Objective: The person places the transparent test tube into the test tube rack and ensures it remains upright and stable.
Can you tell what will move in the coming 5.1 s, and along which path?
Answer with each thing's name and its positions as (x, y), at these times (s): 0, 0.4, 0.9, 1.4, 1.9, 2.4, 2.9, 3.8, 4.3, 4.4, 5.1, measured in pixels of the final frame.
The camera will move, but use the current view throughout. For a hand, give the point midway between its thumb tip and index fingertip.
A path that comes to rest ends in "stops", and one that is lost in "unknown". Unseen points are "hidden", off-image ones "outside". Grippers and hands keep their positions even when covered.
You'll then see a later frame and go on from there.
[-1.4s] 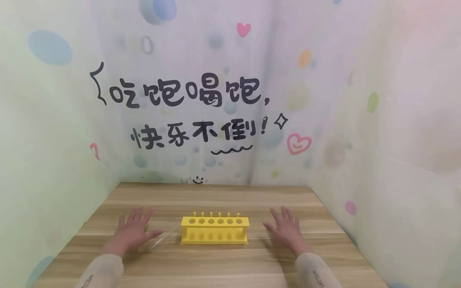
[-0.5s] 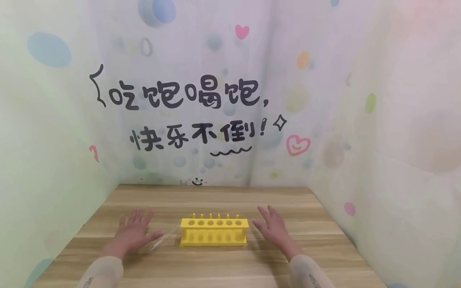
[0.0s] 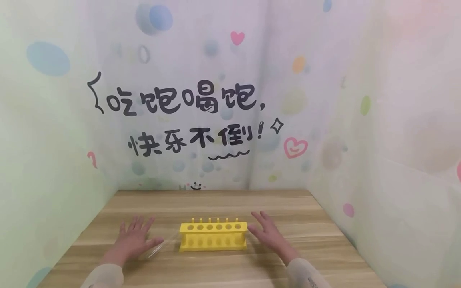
left hand: (158, 227) (158, 228) (160, 226) (161, 224) (163, 222) (168, 223) (174, 222) (174, 228) (175, 229) (175, 230) (175, 233)
right hand: (250, 218) (245, 223) stops

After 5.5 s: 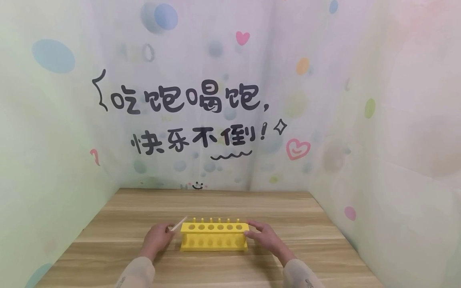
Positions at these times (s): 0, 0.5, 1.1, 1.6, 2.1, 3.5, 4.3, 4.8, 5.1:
transparent test tube: (171, 230) (173, 223) (176, 209) (180, 200) (185, 194) (191, 205) (190, 215) (191, 219) (191, 221)
left hand: (174, 228) (172, 222) (175, 209) (180, 202) (185, 194) (191, 203) (191, 213) (191, 216) (192, 219)

